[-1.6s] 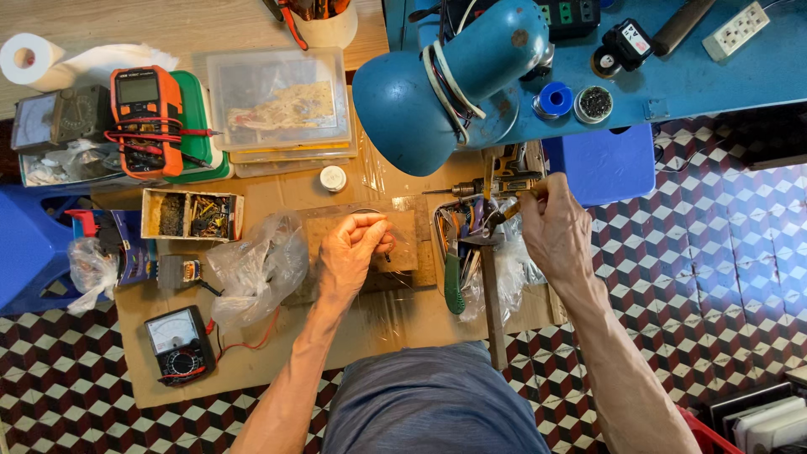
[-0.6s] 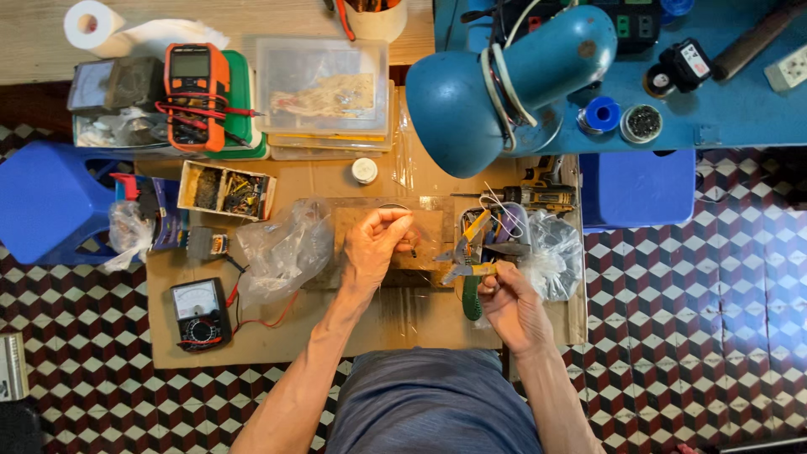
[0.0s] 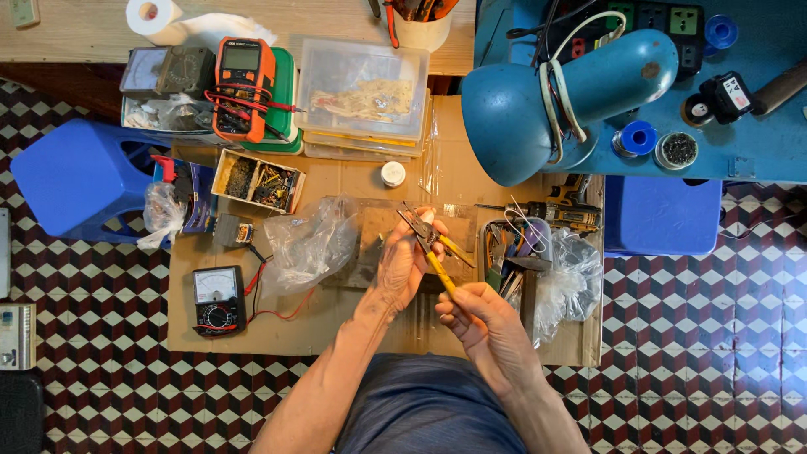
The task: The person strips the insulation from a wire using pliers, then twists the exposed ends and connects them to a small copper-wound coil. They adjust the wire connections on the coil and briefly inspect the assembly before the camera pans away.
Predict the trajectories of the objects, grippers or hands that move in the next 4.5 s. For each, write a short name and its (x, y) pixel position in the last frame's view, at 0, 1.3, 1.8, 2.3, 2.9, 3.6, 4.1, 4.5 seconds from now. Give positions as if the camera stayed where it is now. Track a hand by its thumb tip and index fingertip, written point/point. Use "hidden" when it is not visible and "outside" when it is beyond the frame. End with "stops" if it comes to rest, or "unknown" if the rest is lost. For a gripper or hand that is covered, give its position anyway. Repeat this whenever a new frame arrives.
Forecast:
yellow-handled pliers: (431, 245) (514, 259) (479, 255) (474, 257) stops
thin dark wire: (429, 217) (447, 232) (446, 225) (441, 229) stops
left hand: (423, 217)/(431, 212) (441, 235)/(443, 233) (447, 234)/(449, 231) (440, 236)/(443, 232) (440, 239)/(442, 234) stops
right hand: (465, 292)/(459, 293) (497, 276)/(484, 268) (473, 269)/(476, 259) (468, 272)/(483, 244) stops

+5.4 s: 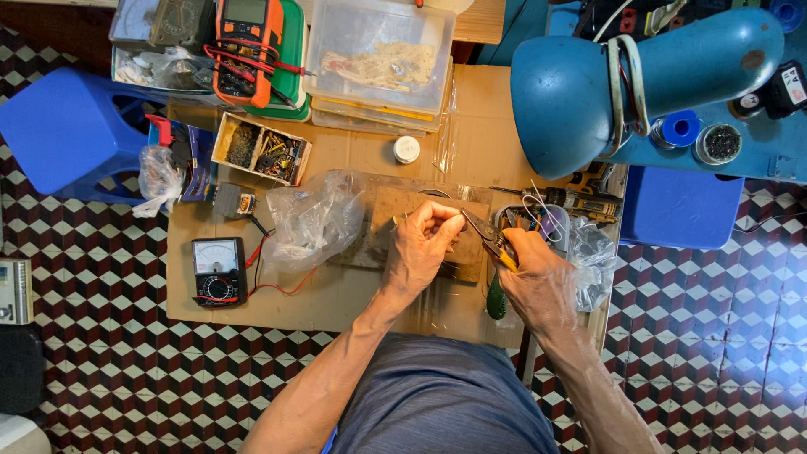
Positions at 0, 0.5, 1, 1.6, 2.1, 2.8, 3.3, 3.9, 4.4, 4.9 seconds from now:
yellow-handled pliers: (497, 246) (490, 242) (489, 233) (483, 230) (496, 229) (492, 243) (492, 243) (493, 242) (498, 239) (488, 233)
left hand: (457, 220)/(458, 222) (453, 215)/(457, 216) (457, 208)/(458, 214) (454, 201)/(456, 205) (462, 205)/(464, 204) (458, 215)/(453, 213) (460, 217)/(453, 216) (457, 214)/(459, 220) (465, 213)/(462, 224) (464, 205)/(465, 214)
right hand: (494, 252)/(505, 243) (492, 247)/(501, 229) (481, 240)/(482, 239) (470, 237)/(467, 253) (486, 235)/(488, 234) (494, 251)/(496, 241) (498, 251)/(500, 245) (499, 251)/(501, 239) (495, 243)/(496, 234) (478, 242)/(484, 263)

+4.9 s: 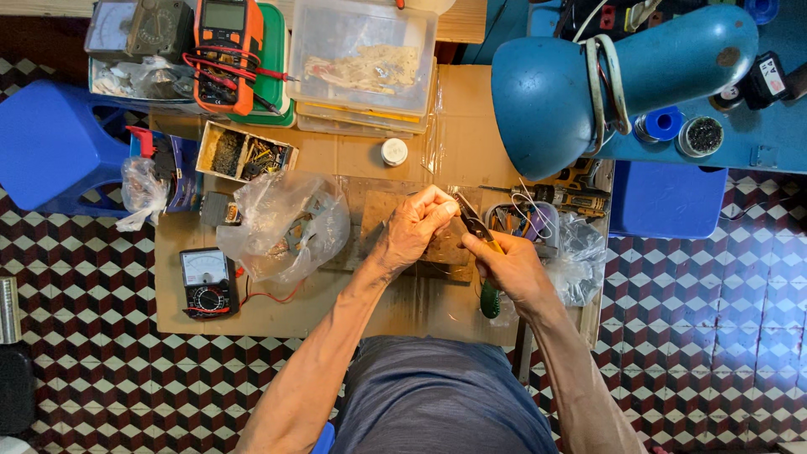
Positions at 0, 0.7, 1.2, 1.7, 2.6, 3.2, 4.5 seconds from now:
yellow-handled pliers: (479, 231) (522, 218) (528, 241) (499, 241) (526, 241) (498, 235) (486, 238)
thin dark wire: (453, 199) (463, 206) (458, 199) (461, 206) (442, 214) stops
left hand: (454, 205)/(455, 214) (455, 211)/(467, 217) (452, 203)/(468, 201) (456, 212)/(459, 212) (436, 218)/(442, 216) (439, 216)/(443, 215) (433, 217)/(436, 215)
right hand: (469, 240)/(476, 261) (510, 226)/(503, 240) (524, 243)/(536, 242) (489, 252)/(507, 225) (520, 236)/(500, 243) (489, 238)/(495, 226) (488, 249)/(493, 254)

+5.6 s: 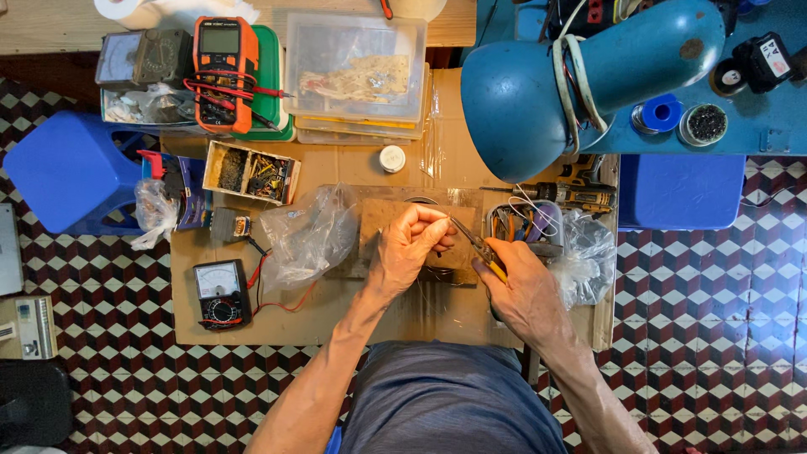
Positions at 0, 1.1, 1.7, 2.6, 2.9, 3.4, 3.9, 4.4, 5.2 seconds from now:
yellow-handled pliers: (485, 253) (486, 253) (488, 256) (492, 250) (490, 248) (491, 242) (489, 232) (494, 237) (490, 246)
left hand: (441, 223)/(445, 222) (445, 233)/(448, 229) (448, 235)/(449, 232) (459, 226)/(459, 224) (456, 221)/(456, 216) (451, 214)/(455, 214) (444, 212)/(452, 214) (454, 214)/(459, 216) (458, 221)/(454, 223)
right hand: (478, 264)/(487, 244) (477, 270)/(492, 237) (484, 271)/(496, 247) (486, 257)/(497, 250) (487, 251)/(499, 241) (485, 246)/(497, 229) (484, 234)/(492, 219) (488, 242)/(496, 228) (487, 250)/(502, 244)

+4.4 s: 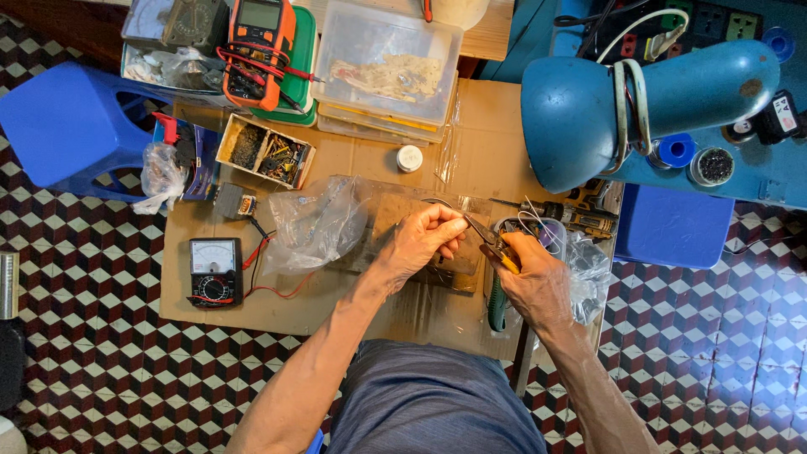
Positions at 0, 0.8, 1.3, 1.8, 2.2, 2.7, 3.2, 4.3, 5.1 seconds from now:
yellow-handled pliers: (499, 250) (500, 259) (507, 259) (577, 232) (538, 267) (558, 260) stops
thin dark wire: (462, 216) (463, 218) (468, 217) (472, 233) (469, 229) (474, 233) (479, 238) (484, 237) (486, 237)
left hand: (461, 222)/(465, 225) (464, 230)/(459, 231) (470, 227)/(466, 233) (463, 236)/(471, 241) (462, 231)/(470, 230) (467, 236)/(465, 237) (474, 240)/(473, 241) stops
right hand: (491, 254)/(500, 241) (490, 261)/(504, 258) (493, 263)/(505, 259) (563, 243)/(569, 258) (523, 275)/(561, 256) (486, 243)/(490, 221) (485, 249)/(489, 237) (496, 253)/(496, 239) (493, 248)/(497, 237)

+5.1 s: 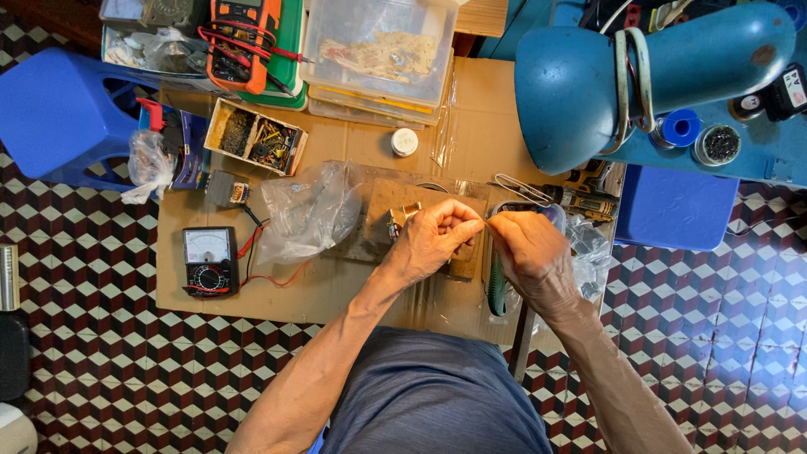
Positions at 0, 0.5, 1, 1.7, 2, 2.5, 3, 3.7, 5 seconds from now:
thin dark wire: (484, 222) (486, 222) (484, 222) (483, 222) (476, 213) (449, 216) (445, 214) (445, 217) (457, 222)
left hand: (477, 225)/(478, 226) (476, 224)/(476, 223) (477, 225)/(476, 225) (474, 225)/(475, 225) (466, 217)/(469, 215) (439, 204)/(443, 201) (436, 213)/(443, 202) (436, 222)/(436, 208) (448, 224)/(448, 214)
right hand: (492, 233)/(495, 221) (492, 236)/(500, 218) (491, 232)/(493, 220) (489, 230)/(492, 219) (503, 212)/(492, 208) (453, 224)/(453, 218) (452, 224)/(452, 218) (452, 225)/(448, 219) (466, 227)/(463, 226)

